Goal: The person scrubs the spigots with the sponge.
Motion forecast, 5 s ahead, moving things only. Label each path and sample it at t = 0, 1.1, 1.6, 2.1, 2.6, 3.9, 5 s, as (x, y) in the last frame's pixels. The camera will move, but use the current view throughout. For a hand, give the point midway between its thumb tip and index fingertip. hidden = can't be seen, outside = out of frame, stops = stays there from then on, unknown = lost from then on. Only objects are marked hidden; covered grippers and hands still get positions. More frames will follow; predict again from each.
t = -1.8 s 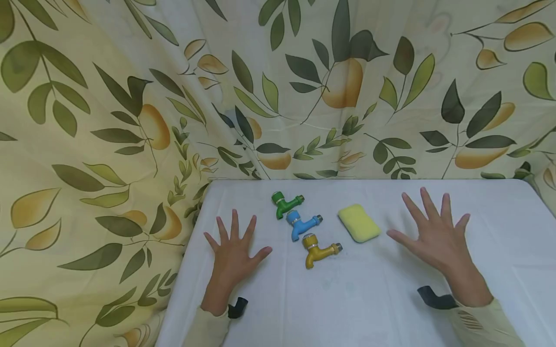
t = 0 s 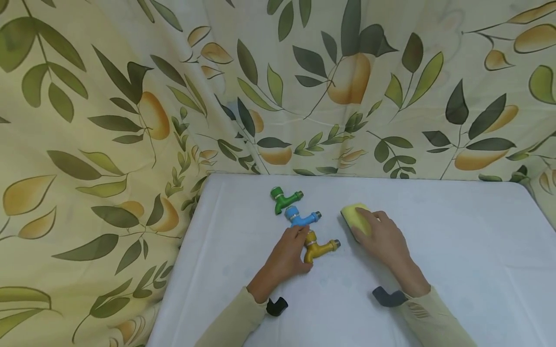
yellow spigot: (319, 249) (320, 232) (322, 233) (326, 235) (325, 249) (323, 243) (321, 238)
yellow sponge: (357, 220) (352, 218) (345, 223) (350, 219) (335, 231) (340, 232) (348, 236)
left hand: (319, 245) (325, 231) (330, 231) (333, 234) (336, 234) (334, 234) (332, 236)
right hand: (366, 218) (360, 216) (355, 222) (352, 222) (342, 231) (347, 229) (356, 232)

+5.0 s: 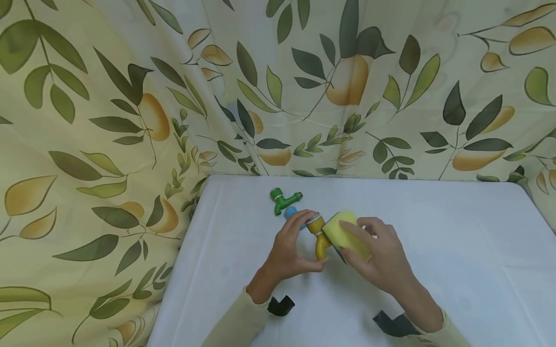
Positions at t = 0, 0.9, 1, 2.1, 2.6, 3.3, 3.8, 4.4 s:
yellow sponge: (347, 236) (345, 232) (340, 243) (346, 232) (341, 251) (341, 247) (342, 241) (347, 238)
right hand: (355, 232) (349, 237) (346, 242) (349, 238) (345, 251) (346, 249) (346, 247) (351, 242)

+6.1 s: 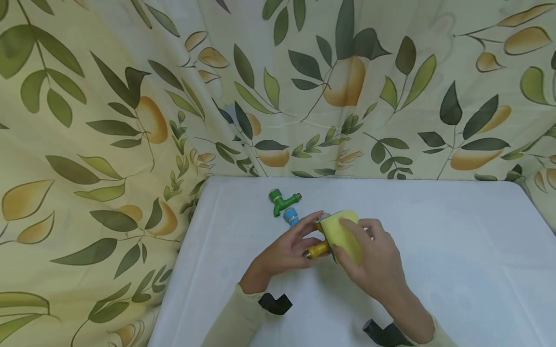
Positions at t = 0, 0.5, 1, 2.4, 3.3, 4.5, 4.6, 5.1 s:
yellow spigot: (322, 246) (321, 247) (326, 239) (320, 222) (321, 241) stops
yellow sponge: (342, 236) (344, 236) (353, 229) (332, 256) (348, 235) (347, 229) (345, 234) (353, 227)
right hand: (352, 231) (349, 232) (353, 230) (337, 256) (352, 236) (350, 235) (350, 236) (355, 231)

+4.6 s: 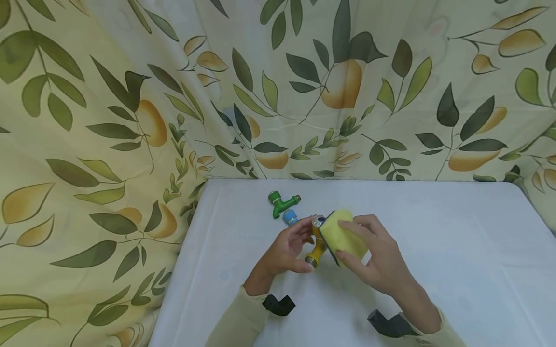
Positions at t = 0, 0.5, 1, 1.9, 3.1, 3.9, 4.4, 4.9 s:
yellow spigot: (318, 245) (320, 245) (318, 249) (321, 246) (308, 234) (315, 232) (318, 228) (309, 222)
yellow sponge: (344, 235) (351, 228) (345, 240) (347, 237) (337, 240) (349, 232) (352, 225) (342, 231)
left hand: (326, 238) (334, 246) (336, 249) (338, 246) (329, 231) (331, 234) (331, 231) (325, 224)
right hand: (348, 237) (354, 232) (350, 237) (351, 237) (344, 235) (354, 230) stops

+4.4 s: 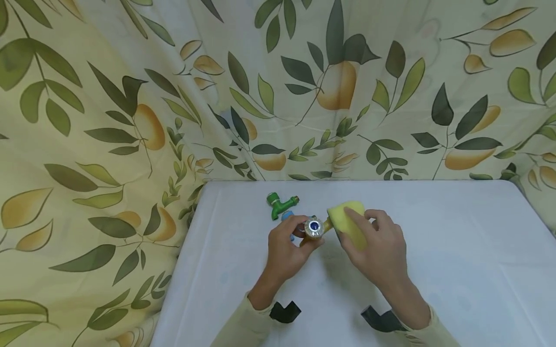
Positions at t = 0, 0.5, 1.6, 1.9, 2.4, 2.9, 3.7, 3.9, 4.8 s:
yellow spigot: (315, 228) (307, 223) (320, 236) (326, 247) (328, 248) (319, 230) (311, 225) (308, 227) (312, 229)
yellow sponge: (349, 225) (340, 231) (342, 226) (340, 225) (342, 225) (351, 218) stops
left hand: (329, 231) (323, 225) (328, 232) (336, 239) (341, 245) (327, 228) (315, 214) (312, 212) (316, 218)

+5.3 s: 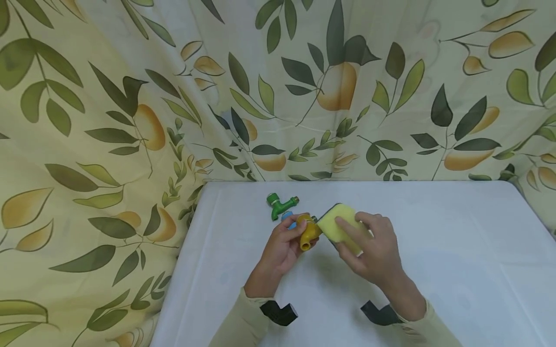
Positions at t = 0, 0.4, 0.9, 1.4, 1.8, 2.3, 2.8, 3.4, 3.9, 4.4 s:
yellow spigot: (310, 231) (312, 229) (312, 227) (315, 230) (318, 225) (319, 228) (323, 237) (318, 231) (310, 228) (314, 244)
yellow sponge: (343, 228) (350, 220) (335, 232) (349, 230) (364, 218) (356, 220) (347, 223) (345, 224) (364, 220) (365, 225)
left hand: (318, 218) (315, 218) (314, 216) (320, 222) (324, 228) (330, 237) (339, 246) (332, 239) (314, 219) (317, 234)
right hand: (353, 226) (352, 224) (340, 239) (360, 226) (369, 218) (367, 217) (357, 217) (354, 219) (371, 216) (372, 221)

